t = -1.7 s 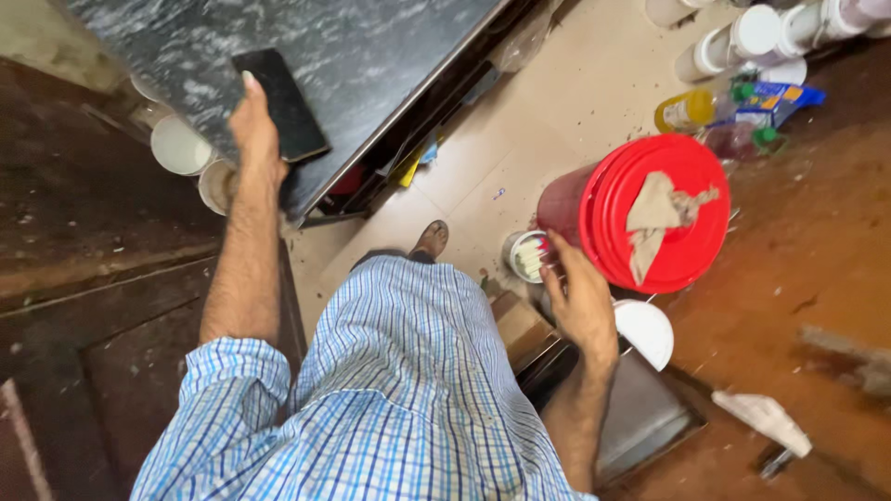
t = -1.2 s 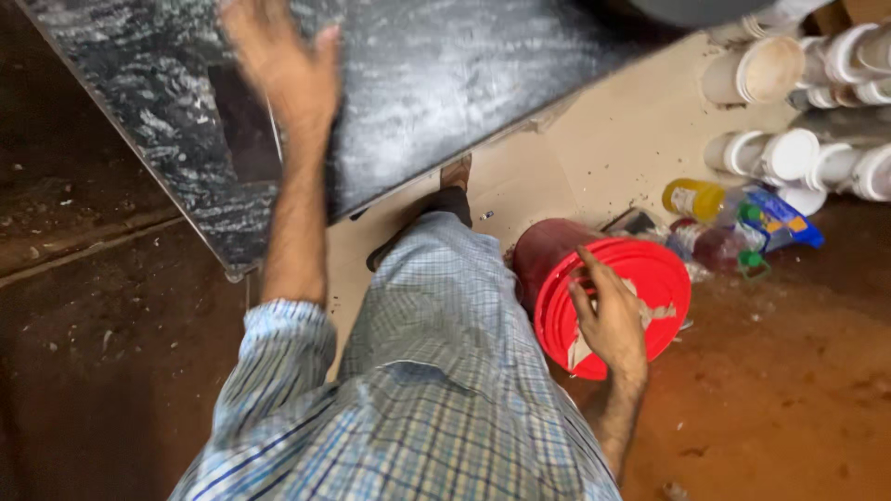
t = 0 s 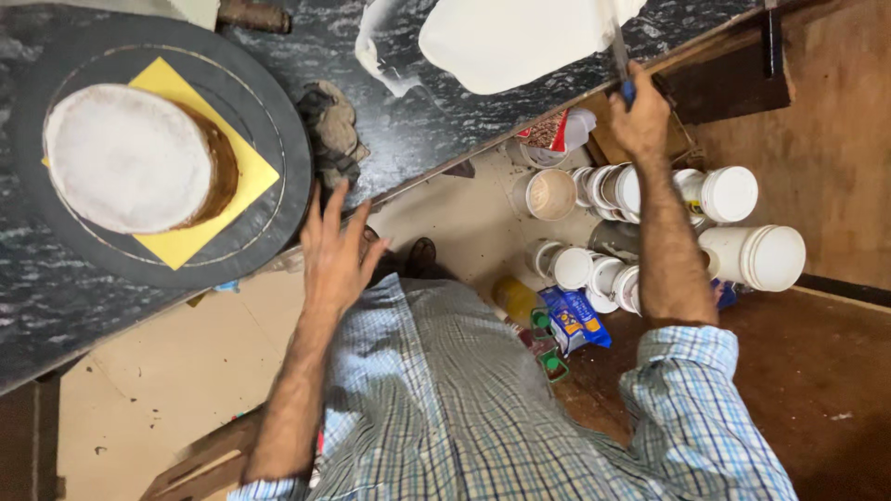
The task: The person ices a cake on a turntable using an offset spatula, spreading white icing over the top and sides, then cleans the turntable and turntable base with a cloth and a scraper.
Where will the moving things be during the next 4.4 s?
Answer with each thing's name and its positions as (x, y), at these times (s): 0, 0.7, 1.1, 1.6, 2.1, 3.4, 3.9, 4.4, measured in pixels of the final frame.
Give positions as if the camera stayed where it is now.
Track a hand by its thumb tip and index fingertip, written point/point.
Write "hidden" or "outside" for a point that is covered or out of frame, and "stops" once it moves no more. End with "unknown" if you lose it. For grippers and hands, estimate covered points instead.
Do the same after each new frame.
blue-handled icing spatula: (618, 45) (654, 6) outside (492, 70) (588, 9) (587, 65) (616, 3) (601, 17)
dirty gray cloth: (333, 131) (336, 160) (300, 244) hidden hidden hidden hidden hidden
left hand: (388, 245)/(371, 209) (351, 161)/(335, 157) (308, 220)/(290, 215) (210, 190)/(185, 194) (204, 202)/(174, 207) (232, 195)/(197, 197) (235, 193)/(198, 194) (218, 212)/(174, 216)
right hand: (621, 112)/(644, 59) (666, 71)/(658, 34) (642, 57)/(634, 17) (540, 112)/(541, 95) (589, 97)/(576, 46) (610, 109)/(601, 75) (591, 81)/(594, 52) (645, 82)/(632, 38)

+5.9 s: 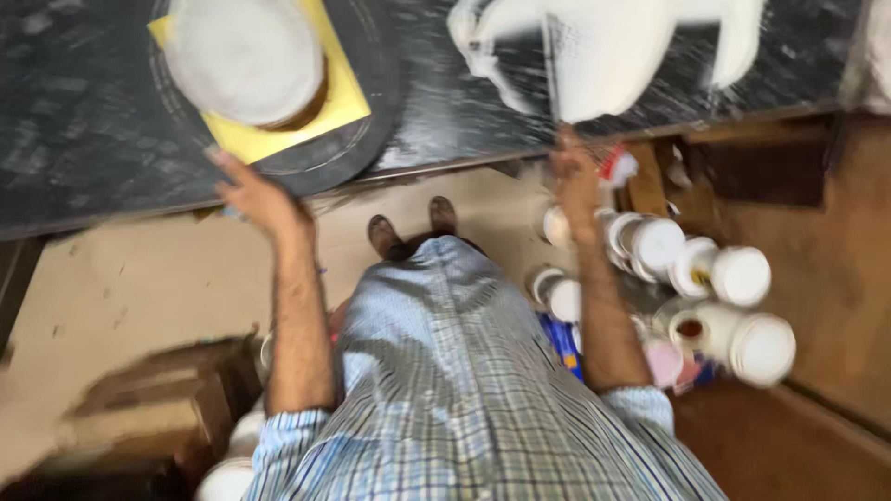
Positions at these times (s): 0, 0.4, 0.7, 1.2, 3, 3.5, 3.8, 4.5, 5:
blue-handled icing spatula: (555, 97) (590, 159) (663, 110) (562, 169) (663, 148) (677, 129) (666, 110) (479, 55) (446, 78)
round dark gray turntable: (265, 63) (312, 73) (237, 115) (311, 99) hidden (283, 117) (283, 117) (335, 68) (344, 63)
round cake on yellow board: (246, 56) (285, 69) (217, 114) (301, 98) hidden (277, 112) (277, 112) (338, 56) (346, 50)
left hand: (219, 160)/(229, 163) (253, 147)/(221, 121) (163, 159)/(187, 128) (193, 119)/(180, 111) unknown
right hand: (570, 141)/(582, 125) (591, 211)/(589, 191) (673, 172)/(679, 141) (567, 195)/(560, 176) (649, 192)/(666, 158) (660, 185)/(675, 156) (670, 165)/(683, 135) (494, 122)/(484, 85) (479, 134)/(447, 98)

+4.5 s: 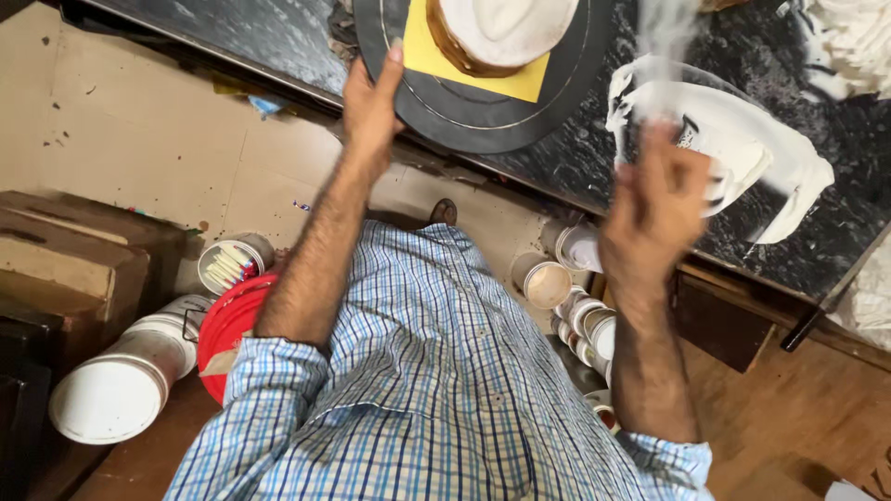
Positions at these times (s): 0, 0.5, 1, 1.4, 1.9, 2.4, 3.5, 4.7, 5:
blue-handled icing spatula: (661, 97) (595, 99) (598, 98) (596, 100) (595, 97) (572, 107) (581, 114) (554, 88) (545, 86)
round cake on yellow board: (501, 21) (513, 21) (509, 28) (510, 26) (513, 23) (514, 21) (519, 26) (527, 30) (529, 18)
left hand: (397, 45)/(402, 47) (405, 84)/(407, 83) (449, 136)/(440, 130) (417, 118)/(396, 87) (413, 105)/(394, 73) (423, 128)/(405, 93) outside (469, 206)/(476, 159) (458, 176)/(453, 134)
right hand: (629, 162)/(654, 125) (593, 164)/(588, 117) (594, 170)/(598, 126) (591, 178)/(593, 128) (586, 174)/(594, 130) (561, 186)/(573, 144) (567, 176)/(572, 129) (549, 177)/(562, 128) (538, 173)/(551, 122)

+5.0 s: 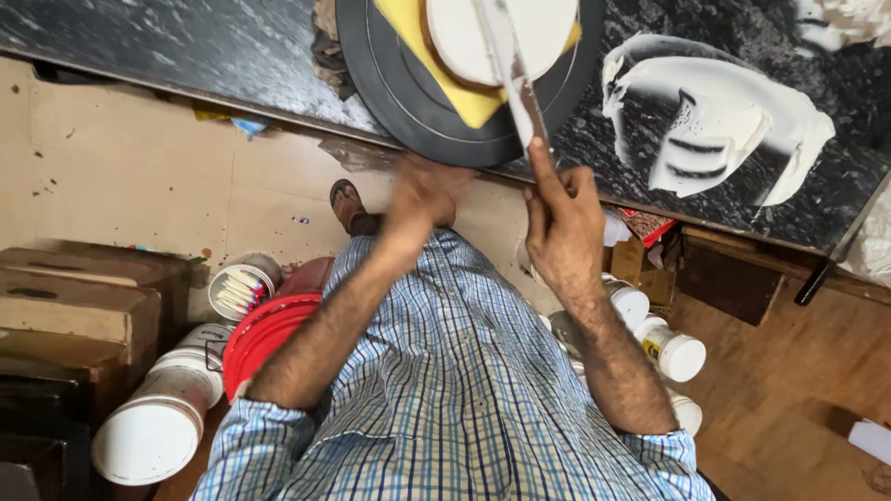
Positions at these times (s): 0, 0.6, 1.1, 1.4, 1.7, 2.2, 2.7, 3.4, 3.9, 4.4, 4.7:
blue-handled icing spatula: (523, 104) (664, 149) (664, 188) (670, 199) (688, 207) (719, 231) (713, 234) (709, 212) (580, 127) (505, 131) (572, 111)
round dark gray turntable: (469, 39) (463, 54) (465, 72) (465, 72) (465, 72) (418, 86) (397, 87) (428, 90) (445, 66) (466, 60) (449, 60)
round cake on yellow board: (498, 28) (481, 46) (477, 66) (477, 66) (477, 66) (431, 92) (410, 90) (443, 93) (467, 72) (489, 63) (478, 60)
left hand: (449, 197)/(438, 154) (379, 121)/(323, 67) unknown
right hand: (528, 190)/(535, 141) (633, 212)/(664, 163) (636, 241)/(666, 204) (642, 249)/(670, 212) (653, 256)/(684, 221) (681, 272)/(716, 246) (675, 271)/(709, 247) (670, 257)/(702, 232) (582, 206)/(600, 162) (531, 207)/(534, 165) (573, 184)/(582, 143)

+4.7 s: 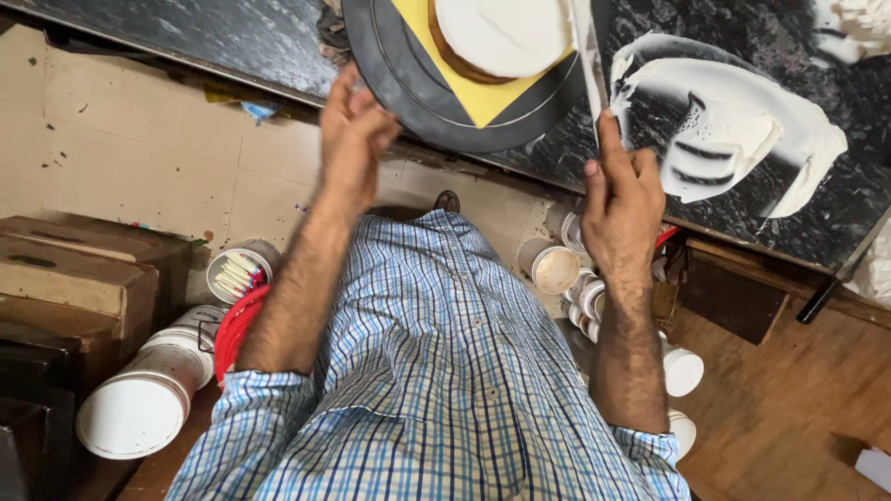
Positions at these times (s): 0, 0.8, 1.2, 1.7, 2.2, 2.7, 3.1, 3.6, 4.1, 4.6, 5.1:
blue-handled icing spatula: (594, 84) (495, 118) (722, 230) (740, 225) (665, 189) (702, 200) (663, 159) (673, 174) (636, 201) (713, 217) (725, 271)
round dark gray turntable: (471, 31) (496, 47) outside outside outside outside (457, 8) outside outside (403, 62) (527, 87)
round cake on yellow board: (501, 25) (531, 39) outside outside outside outside outside outside outside (394, 53) (557, 78)
left hand: (385, 110)/(365, 58) (445, 132)/(425, 120) (393, 82)/(344, 54) (370, 69)/(321, 42) (388, 65)/(338, 28) (394, 71)/(335, 26) (398, 82)/(345, 35) (395, 71)/(346, 24) (404, 90)/(384, 62) (381, 103)/(360, 74) (374, 82)/(381, 88)
right hand: (590, 161)/(603, 118) (539, 195)/(547, 144) (693, 245)/(724, 235) (714, 246)/(750, 238) (666, 206)/(662, 190) (678, 260)/(703, 231) (641, 190)/(678, 171) (627, 219)/(660, 187) (624, 232)/(622, 236) (702, 261)/(715, 237) (728, 292)/(723, 267)

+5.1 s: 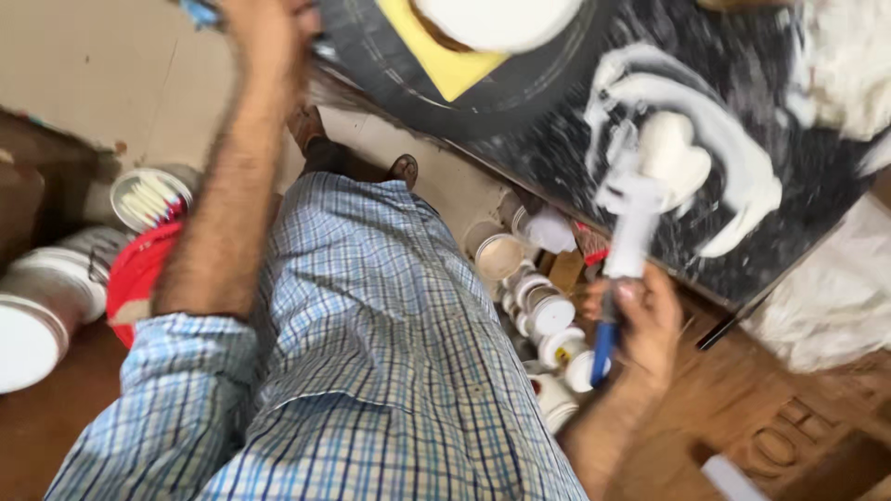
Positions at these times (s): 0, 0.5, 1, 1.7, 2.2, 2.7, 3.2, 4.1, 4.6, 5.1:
blue-handled icing spatula: (622, 264) outside outside (487, 17) (470, 86) (790, 281) (650, 264) (627, 187) (580, 203) (652, 241)
round dark gray turntable: (466, 21) outside outside outside (429, 18) (491, 76) outside outside outside outside
round cake on yellow board: (494, 14) (482, 1) outside outside (448, 17) (551, 62) outside outside outside outside
left hand: outside (423, 107)/(409, 72) (445, 86)/(394, 29) (429, 61)/outside (426, 45)/outside (434, 44)/outside outside outside outside outside
right hand: (620, 286)/(622, 260) (703, 36)/outside outside (509, 36)/outside (483, 113)/(488, 79) (717, 351)/(777, 320) (622, 301)/(650, 285) (569, 226)/(612, 205) (568, 233)/(563, 226) (638, 283)/(651, 263)

